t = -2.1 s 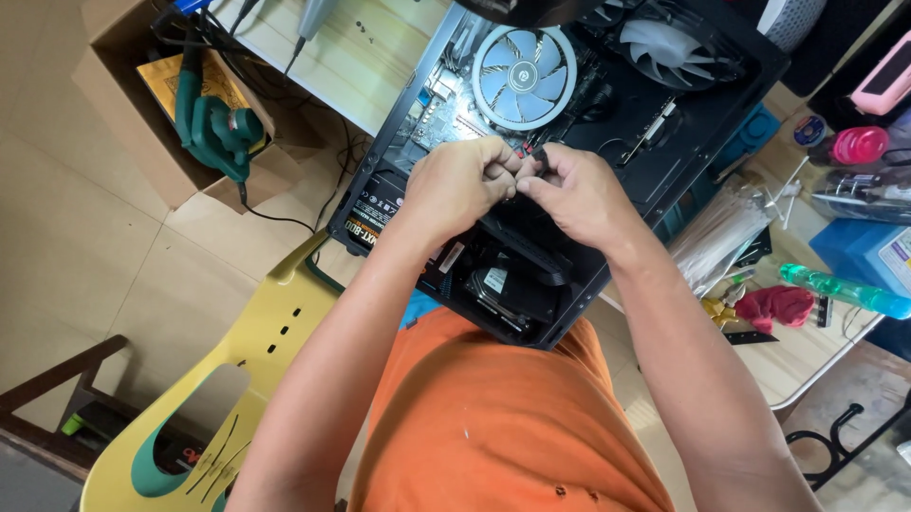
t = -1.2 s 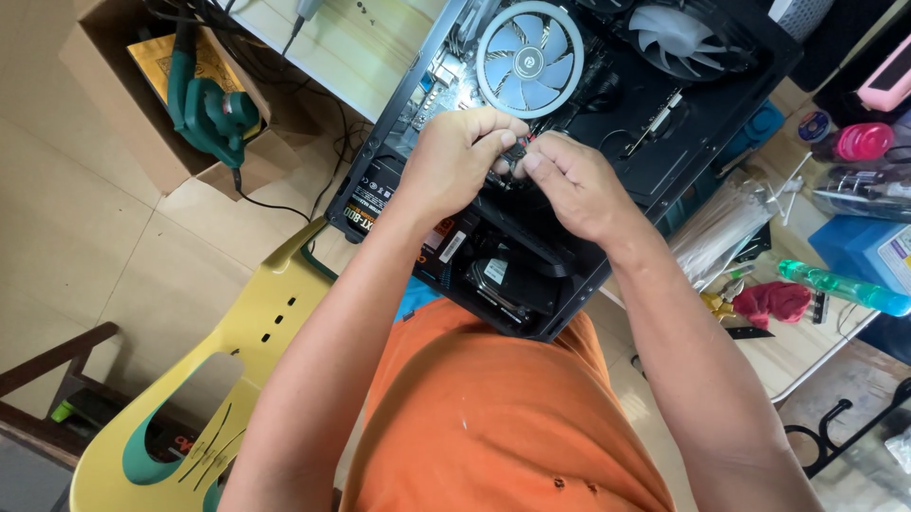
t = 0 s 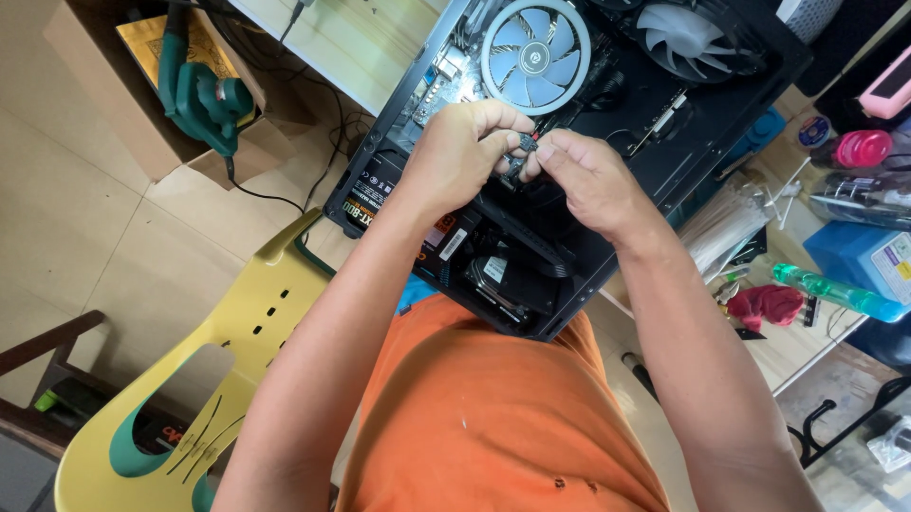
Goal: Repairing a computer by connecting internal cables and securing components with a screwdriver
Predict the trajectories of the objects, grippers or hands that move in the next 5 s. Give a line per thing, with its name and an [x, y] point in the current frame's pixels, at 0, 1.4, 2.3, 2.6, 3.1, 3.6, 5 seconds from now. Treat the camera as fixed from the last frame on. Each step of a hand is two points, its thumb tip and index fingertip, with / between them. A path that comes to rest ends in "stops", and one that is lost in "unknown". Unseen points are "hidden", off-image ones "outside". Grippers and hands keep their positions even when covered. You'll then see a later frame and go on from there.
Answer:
black cable with small connector: [525, 144] [523, 143] [530, 151] [529, 149] [526, 152] [524, 150] [482, 148]
left hand: [509, 139]/[527, 131] [511, 140]/[521, 137] [524, 165]/[537, 140] [339, 185]/[339, 163] [415, 319]/[418, 311] [373, 246]/[338, 217] [379, 226]/[347, 169]
right hand: [537, 147]/[525, 173] [521, 160]/[523, 164] [532, 158]/[526, 166] [534, 158]/[527, 163] [534, 160]/[521, 159] [534, 156]/[520, 153] [495, 140]/[479, 139]

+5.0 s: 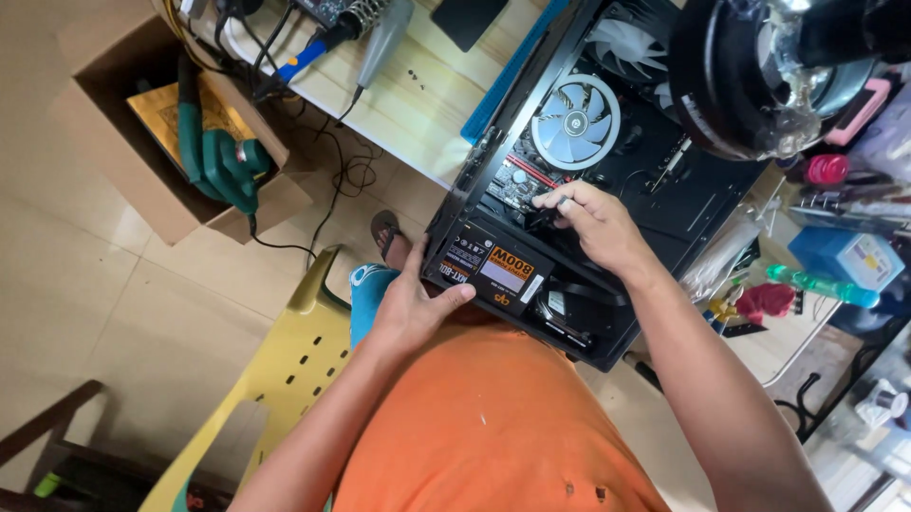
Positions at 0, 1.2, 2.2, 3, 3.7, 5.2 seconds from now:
black cable with small connector: [548, 209] [492, 183] [494, 187] [493, 187] [488, 200] [499, 194]
right hand: [559, 202]/[545, 202] [481, 176]/[497, 180] [485, 183]/[500, 181] [486, 192]/[501, 186] [489, 187]/[499, 194] [476, 188]/[485, 182]

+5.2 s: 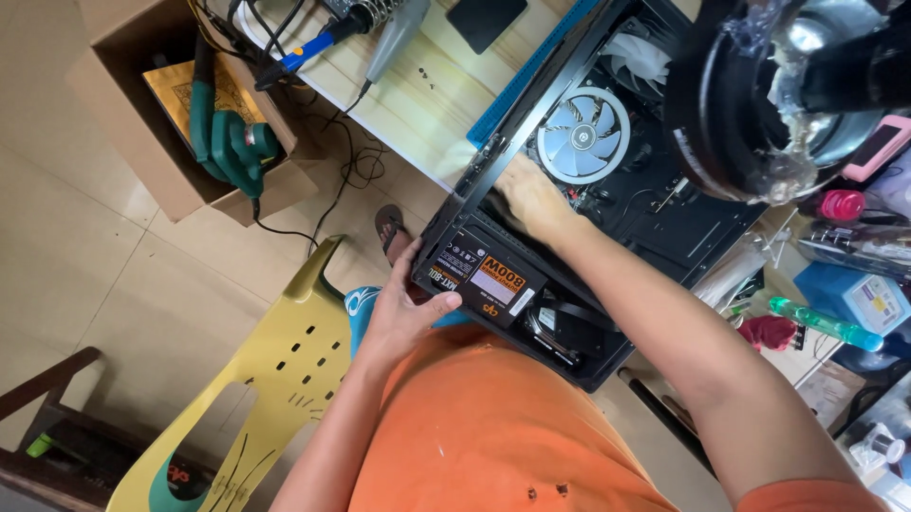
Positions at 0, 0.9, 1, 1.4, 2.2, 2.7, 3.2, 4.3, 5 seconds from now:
black cable with small connector: [501, 199] [494, 202] [493, 200] [508, 201] [557, 214] [533, 212] [511, 214] [495, 202] [488, 198]
left hand: [460, 294]/[417, 236] [457, 294]/[415, 237] [453, 294]/[412, 236] [461, 295]/[421, 242] [562, 231]/[551, 190] [528, 229]/[515, 190] [507, 226]/[488, 220] [567, 323]/[563, 304] [464, 270]/[431, 231]
right hand: [478, 192]/[488, 186] [490, 181]/[497, 195] [492, 187]/[499, 199] [510, 216]/[513, 205] [744, 144]/[803, 105] [763, 130]/[800, 94] [783, 123]/[801, 93] [498, 214]/[502, 192] [491, 192]/[492, 195]

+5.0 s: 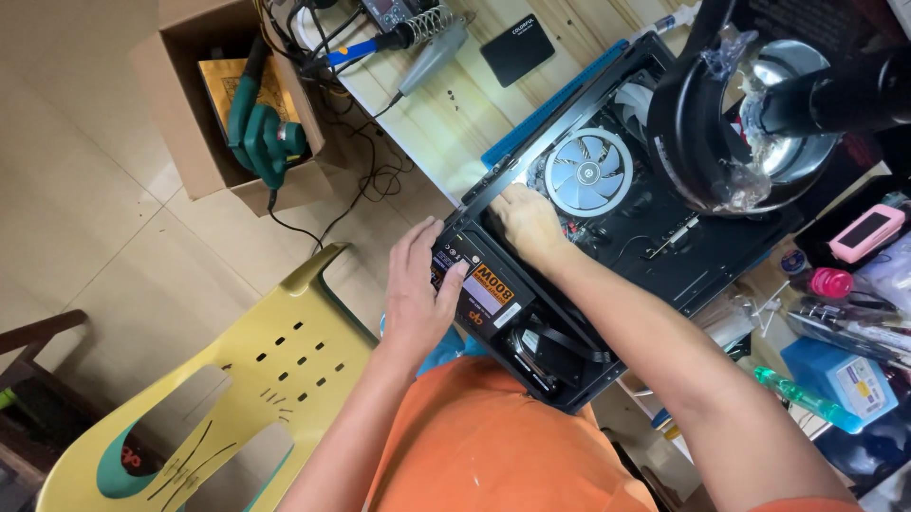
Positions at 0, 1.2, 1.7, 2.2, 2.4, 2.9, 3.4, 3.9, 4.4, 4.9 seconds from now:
black cable with small connector: [497, 216] [496, 217] [495, 218] [494, 218] [491, 216] [490, 216] [488, 218] [492, 216] [524, 230] [519, 227]
left hand: [464, 265]/[439, 223] [456, 258]/[443, 221] [456, 259]/[444, 220] [454, 260]/[442, 222] [453, 261]/[442, 223] [446, 264]/[440, 224] [439, 266]/[442, 227] [440, 267]/[442, 227] [445, 268]/[446, 227] [455, 279]/[456, 239]
right hand: [500, 211]/[501, 213] [499, 204]/[500, 214] [493, 207]/[497, 219] [492, 200]/[497, 217] [484, 209]/[491, 220] [484, 211]/[490, 217] [483, 211]/[490, 218] [489, 203]/[496, 218] [538, 250]/[542, 240] [525, 246]/[528, 222]

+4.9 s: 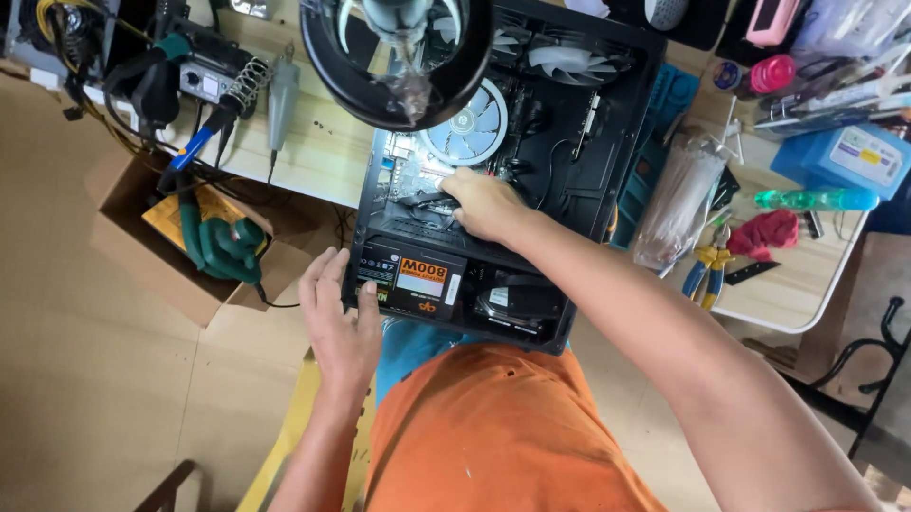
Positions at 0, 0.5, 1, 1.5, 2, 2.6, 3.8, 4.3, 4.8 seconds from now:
black cable with small connector: [438, 201] [440, 204] [469, 193] [482, 178] [444, 210] [435, 208] [439, 202] [443, 184] [447, 184]
left hand: [370, 287]/[346, 254] [413, 284]/[416, 265] [414, 230]/[416, 220] [436, 199]/[441, 202] [418, 219]/[421, 206] [422, 213]/[426, 208] [430, 205]/[433, 193] [434, 182]/[446, 185] [437, 181]/[441, 193]
right hand: [453, 214]/[445, 191] [446, 210]/[443, 199] [463, 204]/[467, 196] [479, 186]/[472, 201] [451, 209]/[463, 215] [438, 215]/[436, 219] [435, 209]/[429, 202] [441, 205]/[439, 197] [443, 203]/[445, 203]

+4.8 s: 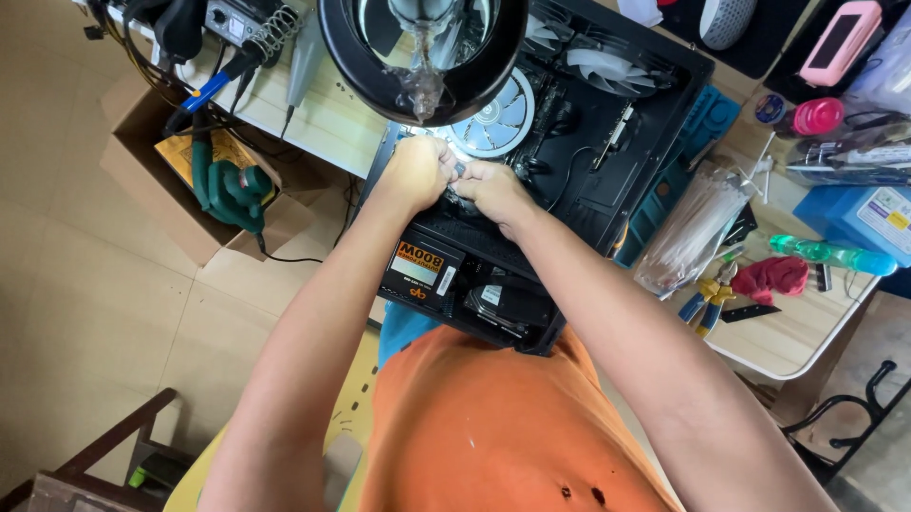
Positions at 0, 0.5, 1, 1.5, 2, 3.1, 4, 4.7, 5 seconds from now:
black cable with small connector: [458, 171] [455, 171] [458, 169] [457, 168] [458, 169] [457, 197] [446, 213] [438, 213] [435, 212]
left hand: [449, 166]/[450, 179] [445, 159]/[452, 171] [446, 161]/[459, 173] [443, 161]/[460, 158] [445, 160]/[461, 162] [447, 175]/[447, 178] [438, 212]/[423, 219] stops
right hand: [451, 189]/[454, 189] [455, 187]/[454, 180] [455, 187]/[458, 185] [456, 180]/[457, 183] [448, 182]/[451, 195] [462, 207]/[460, 202] [481, 270]/[484, 239] [496, 259]/[488, 238] [501, 258]/[488, 238]

